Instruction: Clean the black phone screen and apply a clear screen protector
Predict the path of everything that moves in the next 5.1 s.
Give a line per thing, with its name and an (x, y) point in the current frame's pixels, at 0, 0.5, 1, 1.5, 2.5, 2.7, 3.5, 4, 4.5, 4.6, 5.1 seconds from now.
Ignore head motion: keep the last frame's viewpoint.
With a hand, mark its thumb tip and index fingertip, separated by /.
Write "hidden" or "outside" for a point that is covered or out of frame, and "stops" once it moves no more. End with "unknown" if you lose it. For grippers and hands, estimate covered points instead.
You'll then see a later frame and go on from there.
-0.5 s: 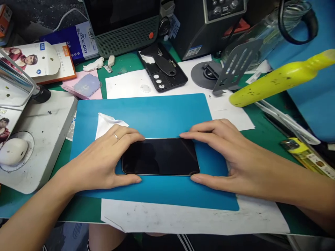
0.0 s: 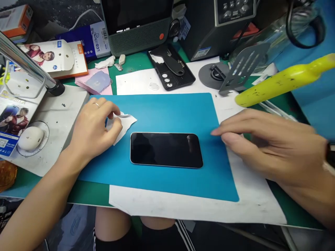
white cleaning wipe: (121, 126) (118, 122) (129, 149) (123, 154) (158, 157) (164, 153) (177, 153) (162, 153) (160, 155) (157, 156) (156, 142)
left hand: (115, 117)/(119, 117) (117, 116)/(116, 121) (144, 171)/(141, 150) (146, 175)/(134, 146) (181, 192)/(183, 160) (199, 196)/(191, 161) (202, 188)/(199, 157) (165, 181)/(182, 155) (161, 185)/(181, 159) (158, 186)/(178, 161) (181, 172)/(177, 143)
right hand: (220, 133)/(210, 138) (191, 114)/(184, 121) (197, 110)/(185, 117) (193, 113)/(179, 117) (182, 111)/(175, 122) (185, 109)/(172, 120) (180, 112)/(171, 117) (181, 111)/(171, 116) (180, 112)/(170, 117) (179, 120)/(171, 119) (184, 169)/(169, 126)

